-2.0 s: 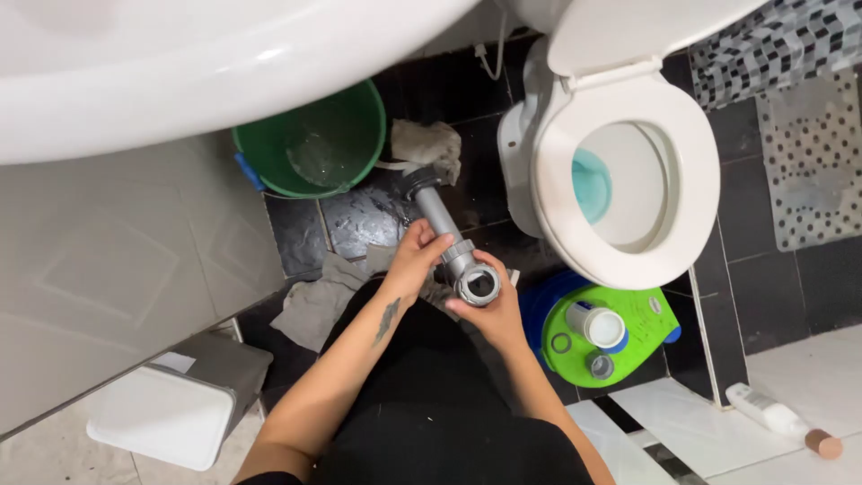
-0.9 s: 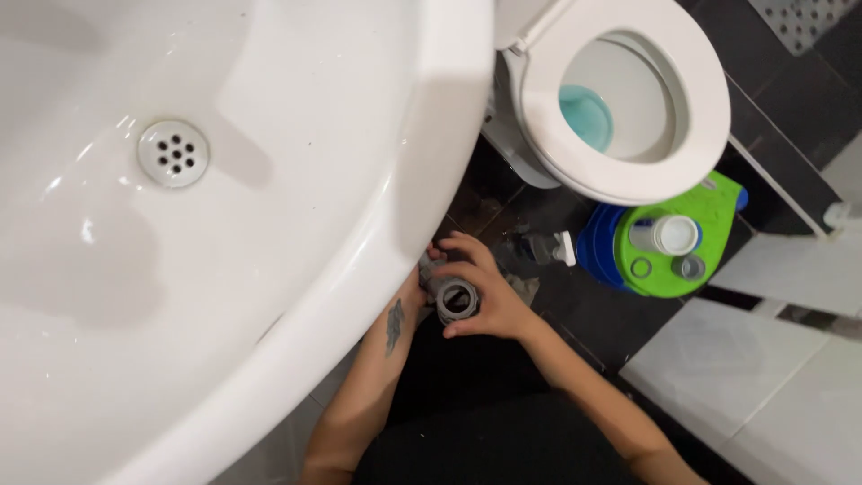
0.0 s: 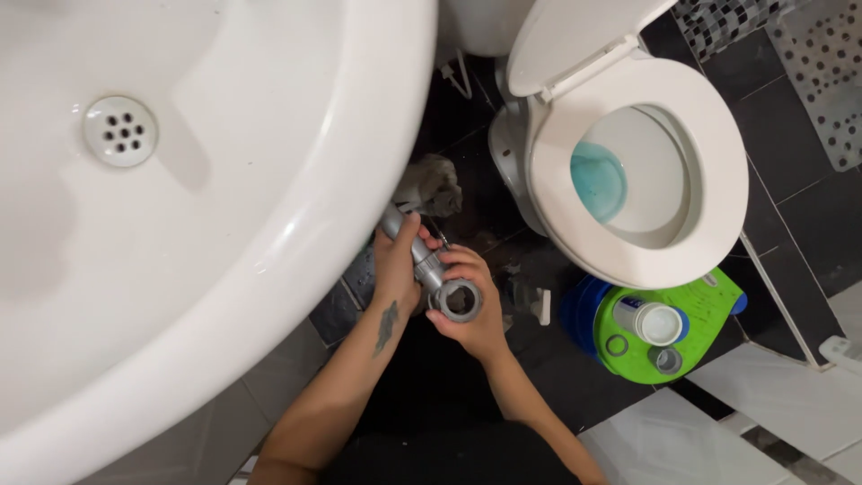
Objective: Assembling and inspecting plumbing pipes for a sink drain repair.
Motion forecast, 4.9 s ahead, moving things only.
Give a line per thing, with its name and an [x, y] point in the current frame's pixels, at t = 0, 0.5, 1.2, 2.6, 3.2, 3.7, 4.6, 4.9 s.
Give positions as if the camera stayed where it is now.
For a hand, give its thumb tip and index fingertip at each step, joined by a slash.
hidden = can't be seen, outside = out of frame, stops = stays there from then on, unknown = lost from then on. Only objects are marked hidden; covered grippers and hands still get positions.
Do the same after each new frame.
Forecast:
straight grey pipe with black rubber gasket: [407, 238] [398, 272] [360, 367] [274, 289] [340, 276] [348, 285] [363, 299] [368, 300]
grey T-shaped drain trap fitting: [450, 291] [463, 333] [415, 413] [496, 319] [478, 311] [468, 318] [452, 319] [450, 320]
left hand: [414, 214]/[411, 220] [422, 265]/[415, 264] [389, 379]/[374, 369] [267, 265]/[278, 276] [331, 281]/[335, 265] [336, 291]/[345, 274] [344, 302]/[364, 290] [353, 303]/[365, 291]
right hand: [426, 314]/[445, 277] [443, 349]/[459, 295] [438, 403]/[400, 366] [483, 328]/[491, 298] [473, 330]/[482, 291] [470, 338]/[474, 286] [448, 342]/[463, 287] [441, 341]/[458, 293]

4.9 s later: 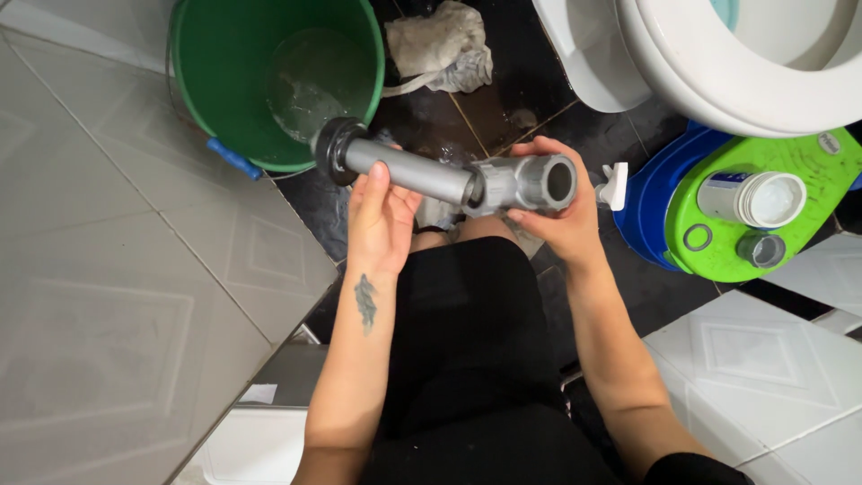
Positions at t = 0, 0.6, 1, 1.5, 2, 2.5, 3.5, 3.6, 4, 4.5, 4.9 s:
straight grey pipe with black rubber gasket: [397, 166] [405, 172] [391, 180] [393, 172] [387, 176] [340, 203] [412, 160] [410, 191] stops
grey T-shaped drain trap fitting: [523, 185] [533, 220] [506, 235] [496, 213] [490, 224] [552, 204] [513, 204] [515, 204] [523, 195] stops
left hand: [377, 167]/[393, 152] [401, 174]/[404, 157] [372, 140]/[382, 160] [401, 144]/[399, 146] [359, 131]/[371, 151] [301, 174]/[325, 183] [415, 165]/[408, 151] [431, 175]/[429, 163] [486, 231]/[492, 211] [485, 234]/[485, 219] [491, 239]/[493, 221]
right hand: [508, 217]/[535, 142] [503, 233]/[543, 199] [477, 241]/[515, 230] [481, 227]/[504, 196] [467, 235]/[495, 211] [574, 212]/[565, 177] [526, 226]/[529, 186] stops

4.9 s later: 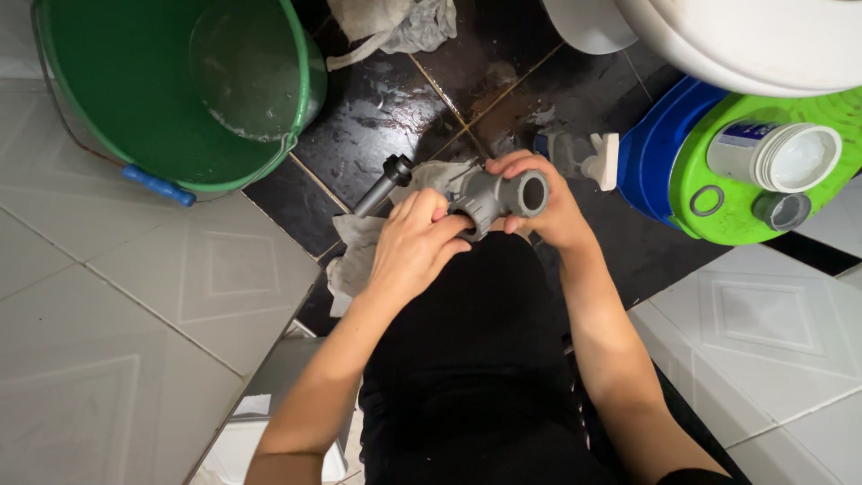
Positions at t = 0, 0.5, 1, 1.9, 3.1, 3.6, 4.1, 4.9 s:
straight grey pipe with black rubber gasket: [380, 189] [380, 189] [380, 189] [380, 189] [380, 189] [379, 177] [379, 165] [377, 153]
grey T-shaped drain trap fitting: [496, 198] [501, 191] [510, 182] [508, 189] [492, 189] [498, 183] [482, 138] [476, 130]
left hand: [467, 249]/[466, 230] [489, 242]/[481, 221] [514, 217]/[498, 204] [480, 156]/[475, 148] [457, 163]/[450, 161] [445, 187]/[437, 170] [391, 174]/[379, 161] [389, 170]/[365, 146]
right hand: [501, 231]/[504, 174] [521, 217]/[514, 163] [526, 209]/[528, 156] [528, 190]/[512, 151] [511, 187]/[496, 149] [531, 184]/[501, 132] [482, 148]/[498, 113] [457, 126]/[492, 86]

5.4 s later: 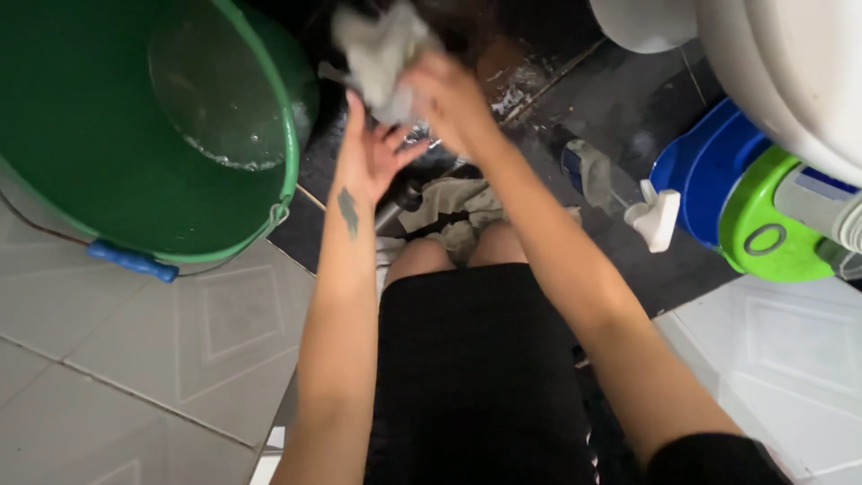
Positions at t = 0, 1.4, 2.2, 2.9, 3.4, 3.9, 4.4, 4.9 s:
straight grey pipe with black rubber gasket: [391, 209] [393, 209] [459, 228] [550, 358] outside outside outside outside
crumpled off-white rag: [381, 57] [421, 83] stops
left hand: [358, 101]/[384, 98] [399, 224]/[380, 198] [436, 216]/[436, 209] [510, 284]/[505, 257] [528, 363]/[514, 317] [517, 359]/[509, 317] [484, 352]/[480, 302] [496, 443]/[469, 354]
right hand: [420, 100]/[403, 84] [485, 195]/[486, 174] [809, 200]/outside [783, 440]/[665, 341] outside/[629, 362] outside/[617, 383] outside/[638, 409] outside/[634, 414]

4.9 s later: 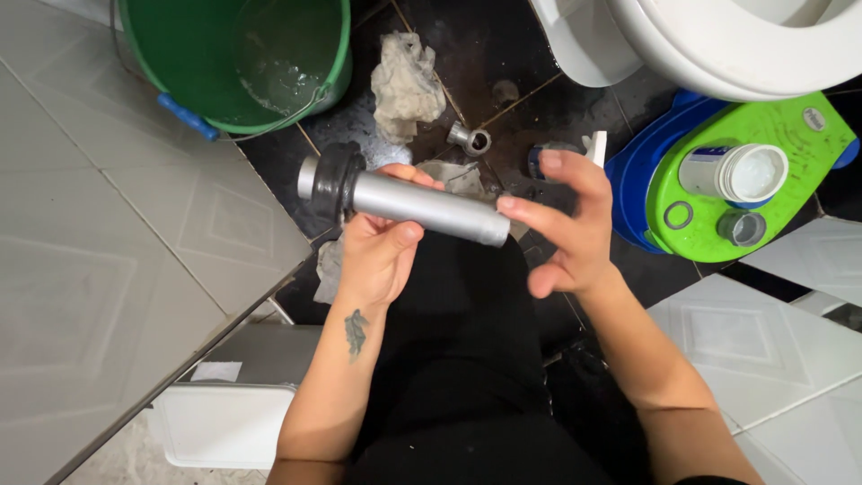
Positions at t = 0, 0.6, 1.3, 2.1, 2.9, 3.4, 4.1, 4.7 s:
straight grey pipe with black rubber gasket: [404, 201] [411, 181] [410, 194] [380, 187] [390, 189] [387, 194] [416, 185] [409, 187]
left hand: [418, 229]/[408, 176] [421, 210]/[413, 158] [397, 210]/[417, 148] [381, 212]/[374, 130] [392, 215]/[390, 137] [386, 218]/[385, 135] [430, 177]/[423, 170] [433, 173]/[416, 168]
right hand: [534, 302]/[507, 210] [497, 335]/[480, 264] [561, 320]/[490, 247] [508, 356]/[494, 247] [481, 357]/[467, 266] [573, 319]/[476, 246] [512, 318]/[506, 233] [581, 326]/[520, 250]

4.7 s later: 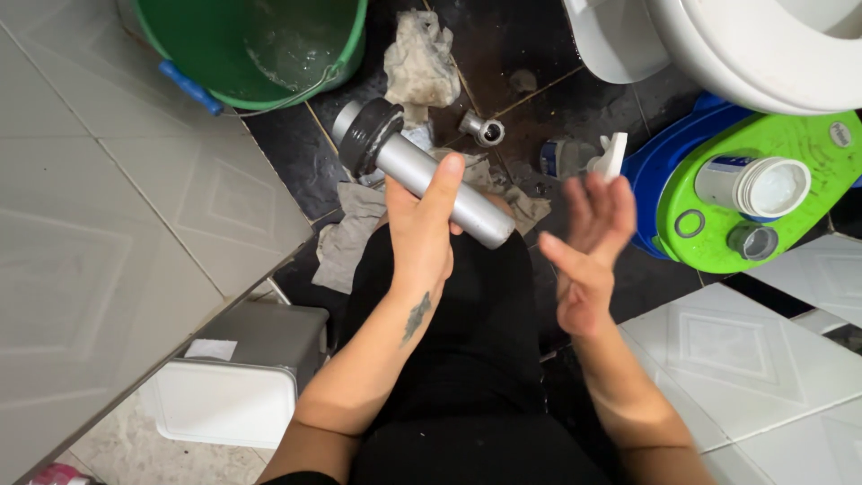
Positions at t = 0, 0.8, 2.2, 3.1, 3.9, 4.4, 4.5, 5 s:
straight grey pipe with black rubber gasket: [424, 175] [419, 176] [376, 177] [349, 197] [358, 206] [380, 186] [374, 177] [410, 160]
grey T-shaped drain trap fitting: [482, 129] [482, 129] [482, 129] [482, 129] [482, 129] [484, 135] [492, 139] [537, 177]
left hand: [452, 162]/[432, 156] [455, 165]/[433, 161] [378, 154]/[378, 158] [356, 182]/[360, 191] [358, 187]/[361, 193] [372, 177]/[386, 177] [368, 173]/[381, 170] [409, 165]/[412, 144]
right hand: [591, 330]/[533, 249] [596, 290]/[529, 208] [501, 244]/[483, 193] [426, 199]/[421, 164] [439, 202]/[448, 187] [477, 154]/[496, 136] [487, 155]/[504, 139] [563, 203]/[549, 161]

